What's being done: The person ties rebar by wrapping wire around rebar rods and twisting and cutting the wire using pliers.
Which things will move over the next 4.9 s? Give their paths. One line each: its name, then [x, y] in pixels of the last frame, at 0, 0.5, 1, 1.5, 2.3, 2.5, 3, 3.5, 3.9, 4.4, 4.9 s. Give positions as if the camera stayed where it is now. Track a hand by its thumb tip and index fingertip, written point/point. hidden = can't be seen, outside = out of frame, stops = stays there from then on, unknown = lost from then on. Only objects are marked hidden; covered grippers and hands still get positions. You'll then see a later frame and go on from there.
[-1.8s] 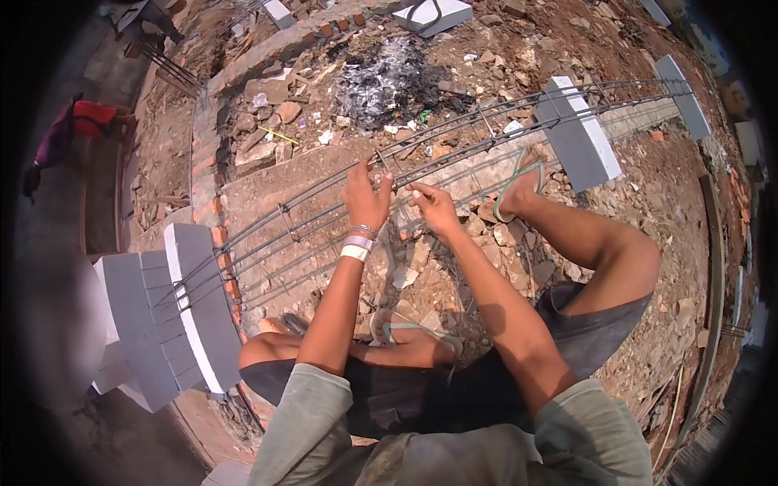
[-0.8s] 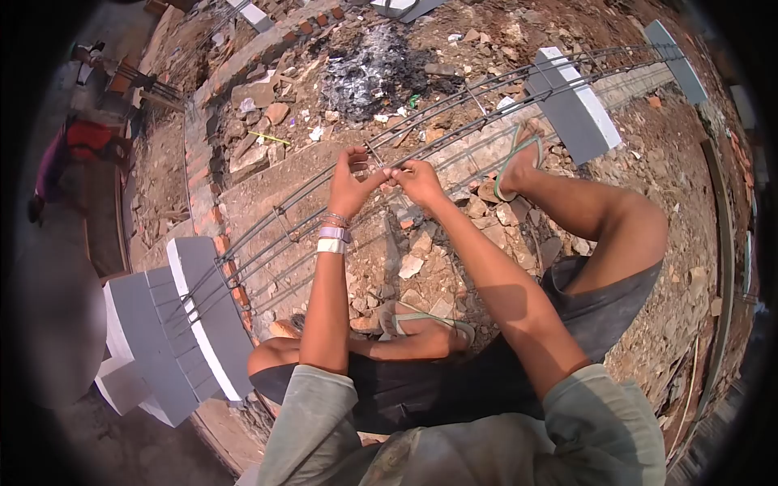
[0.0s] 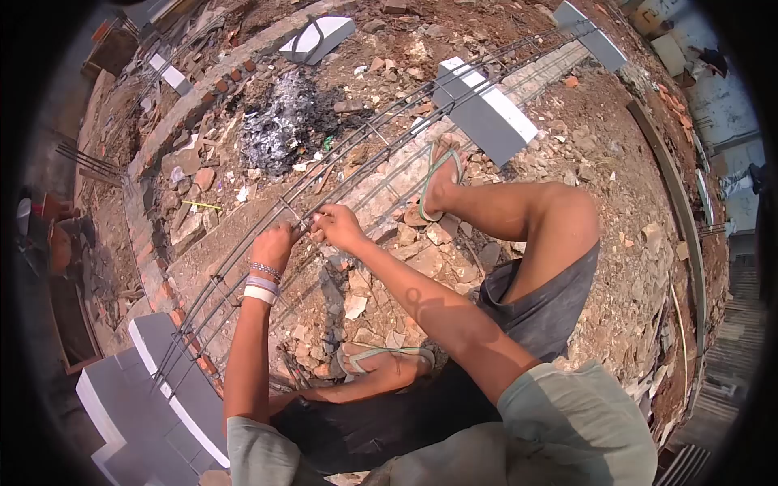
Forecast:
left hand: [296, 232]/[284, 233] [288, 220]/[290, 235] [290, 220]/[291, 224] [286, 218]/[287, 221] [295, 220]/[292, 226] [297, 215]/[295, 222] [291, 218]/[288, 216] [293, 219]/[289, 218] [290, 217]/[285, 221] [298, 219]/[292, 228] [289, 216]/[286, 213]

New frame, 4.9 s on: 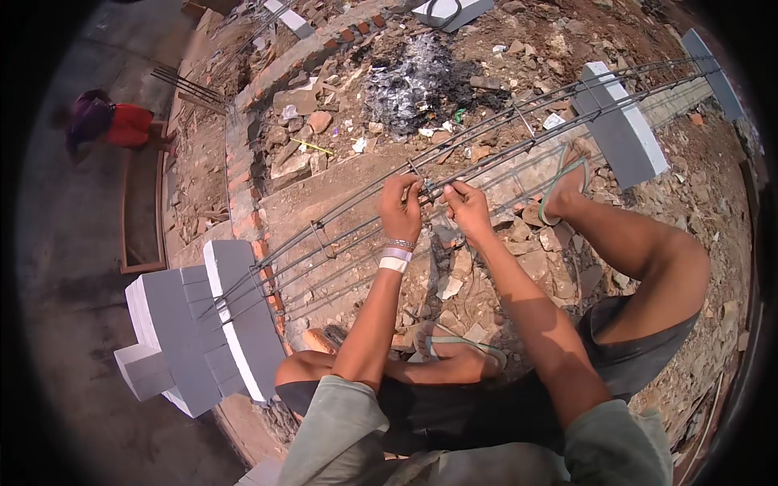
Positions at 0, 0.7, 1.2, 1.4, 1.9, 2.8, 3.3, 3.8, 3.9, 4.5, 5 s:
thin tie wire: [433, 190] [435, 196] [436, 200] [435, 199] [428, 213] [427, 203] [433, 205] [428, 208] stops
left hand: [417, 183]/[416, 178] [435, 219]/[436, 204] [440, 228]/[433, 203] [439, 234]/[431, 209] [426, 227]/[430, 214] [432, 210]/[425, 208] [432, 213]/[425, 225] [418, 218]/[411, 236] [426, 224]/[423, 236] [423, 221]/[418, 234] [414, 214]/[408, 232]
right hand: [445, 187]/[441, 197] [443, 199]/[444, 195] [451, 202]/[447, 199] [448, 195]/[454, 192] [440, 213]/[424, 213] [429, 194]/[418, 211] [438, 199]/[428, 215] [432, 194]/[437, 203] [435, 194]/[435, 209] [429, 202]/[425, 212] [434, 206]/[431, 214]

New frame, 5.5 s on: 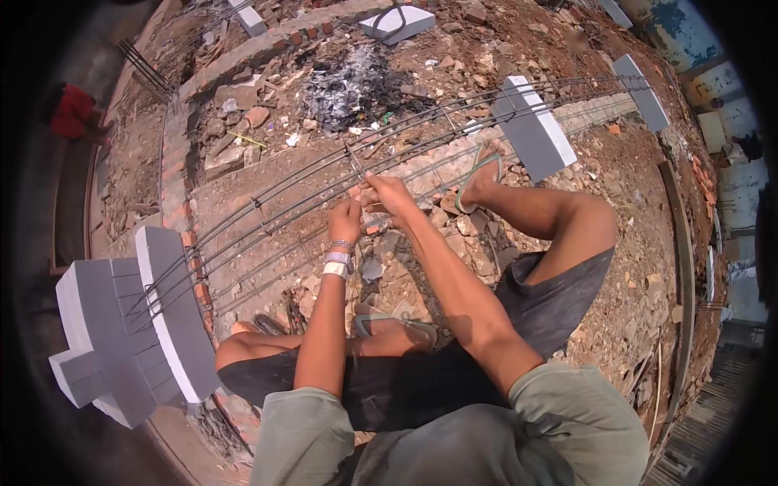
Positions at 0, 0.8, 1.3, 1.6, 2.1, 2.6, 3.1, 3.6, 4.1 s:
steel pliers with red-banded handles: [291, 311] [291, 311] [291, 311] [291, 311] [289, 298] [290, 294] [344, 231] [408, 227] [449, 192]
thin tie wire: [362, 186] [360, 176] [367, 176] [364, 176] [364, 179] [379, 181] [344, 201] [346, 195] [387, 215]
left hand: [358, 195]/[358, 215] [420, 247]/[429, 253] [438, 259]/[447, 270] [386, 291]/[382, 292] [305, 298]/[287, 306] [303, 308]/[296, 311] [345, 260]/[338, 277] [353, 210]/[354, 220] [407, 239]/[423, 248]
right hand: [366, 178]/[359, 188] [367, 185]/[368, 184] [361, 174]/[361, 185] [362, 176]/[363, 183] [367, 182]/[376, 181] [381, 190]/[394, 174] [338, 228]/[339, 225] [399, 264]/[399, 237] [458, 215]/[448, 197]

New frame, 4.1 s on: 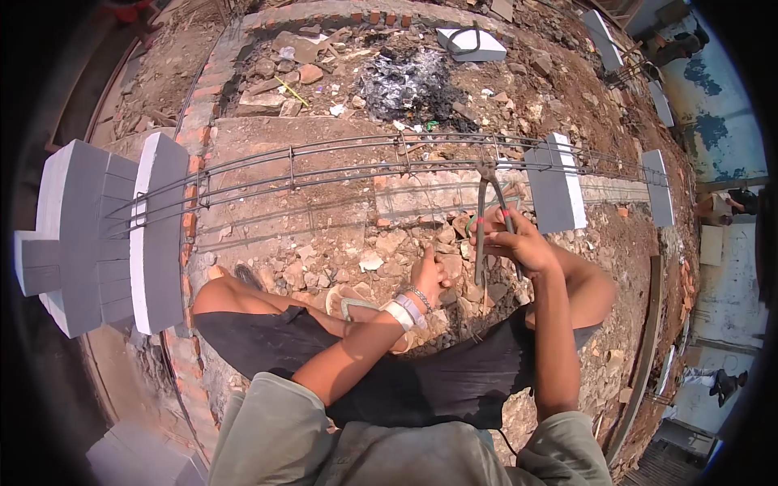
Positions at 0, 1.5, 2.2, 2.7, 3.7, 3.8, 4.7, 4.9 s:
steel pliers with red-banded handles: [492, 213] [423, 227] [427, 221] [434, 212] [420, 203] [418, 204] [423, 209] [414, 208]
thin tie wire: [419, 213] [400, 235] [411, 241] [416, 235] [411, 172] stops
left hand: [430, 241]/[441, 254] [404, 270]/[415, 279] [412, 275]/[421, 287] [416, 273]/[424, 295] [425, 224]/[415, 237] [433, 209]/[422, 220] [431, 179]/[429, 195] [429, 188]/[419, 204]
right hand: [492, 236]/[488, 216] [428, 243]/[422, 228] [423, 218]/[417, 214] [425, 215]/[417, 236] [415, 230]/[424, 234] [414, 235]/[423, 238] [408, 248]/[415, 246] [395, 245]/[399, 247]

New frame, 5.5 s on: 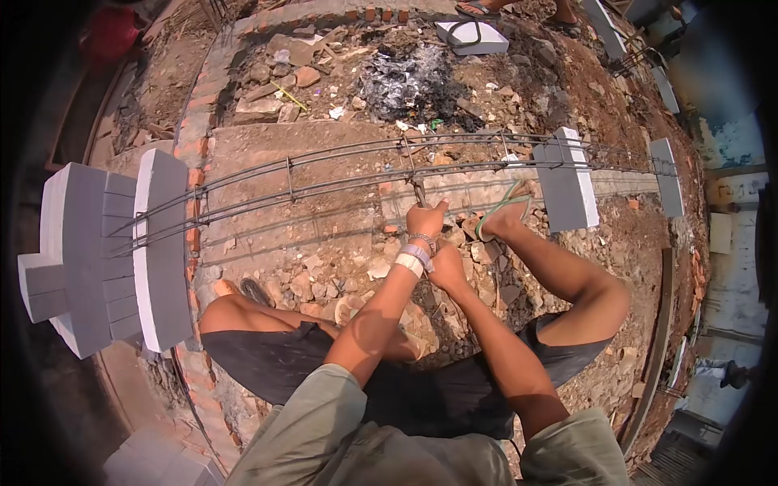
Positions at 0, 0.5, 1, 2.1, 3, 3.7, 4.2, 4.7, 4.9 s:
steel pliers with red-banded handles: [422, 204] [444, 219] [465, 198] [457, 174] [451, 213] [451, 220] [450, 210] [444, 224] [441, 220]
left hand: [441, 200]/[432, 214] [454, 195]/[442, 200] [457, 161]/[462, 173] [369, 167]/[375, 177] [436, 175]/[441, 181] [447, 188]/[450, 203] [448, 187]/[453, 201] [446, 181]/[448, 204] [445, 182]/[442, 199]
right hand: [418, 253]/[429, 250] [446, 256]/[451, 251] [489, 209]/[492, 201] [481, 173]/[486, 167] [460, 239]/[458, 248] [453, 257]/[462, 237] [467, 247]/[480, 241] [460, 242]/[443, 258] [455, 228]/[436, 244]

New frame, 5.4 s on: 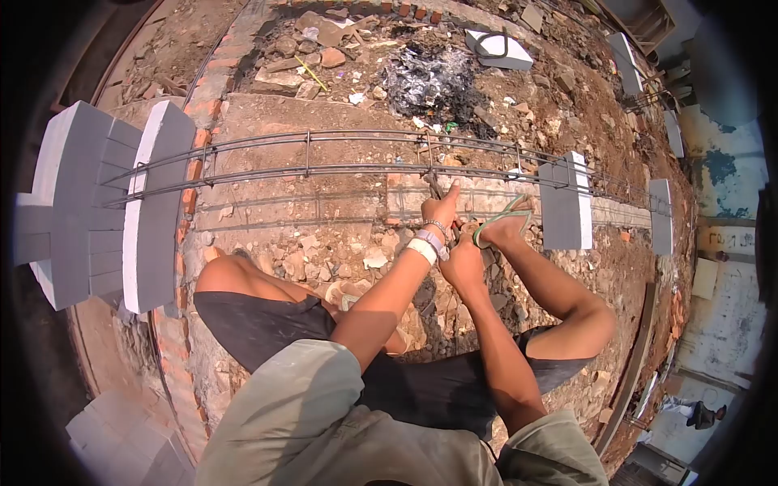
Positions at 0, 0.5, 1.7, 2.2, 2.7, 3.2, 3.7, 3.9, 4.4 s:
steel pliers with red-banded handles: [444, 209] [443, 224] [456, 213] [442, 225] [455, 222] [447, 224] [449, 228] [457, 233] [440, 232]
left hand: [456, 185]/[451, 205] [453, 186]/[449, 195] [465, 189]/[462, 207] [452, 187]/[448, 202] [458, 183]/[452, 206] [444, 184]/[453, 201] [413, 195]/[433, 219] [432, 197]/[445, 221] [437, 214]/[440, 209]
right hand: [446, 252]/[461, 243] [458, 233]/[426, 247] [457, 250]/[465, 242] [453, 236]/[445, 253] [451, 263]/[454, 265] [451, 242]/[445, 248] [462, 254]/[455, 258] [480, 268]/[468, 262] [459, 304]/[451, 269]

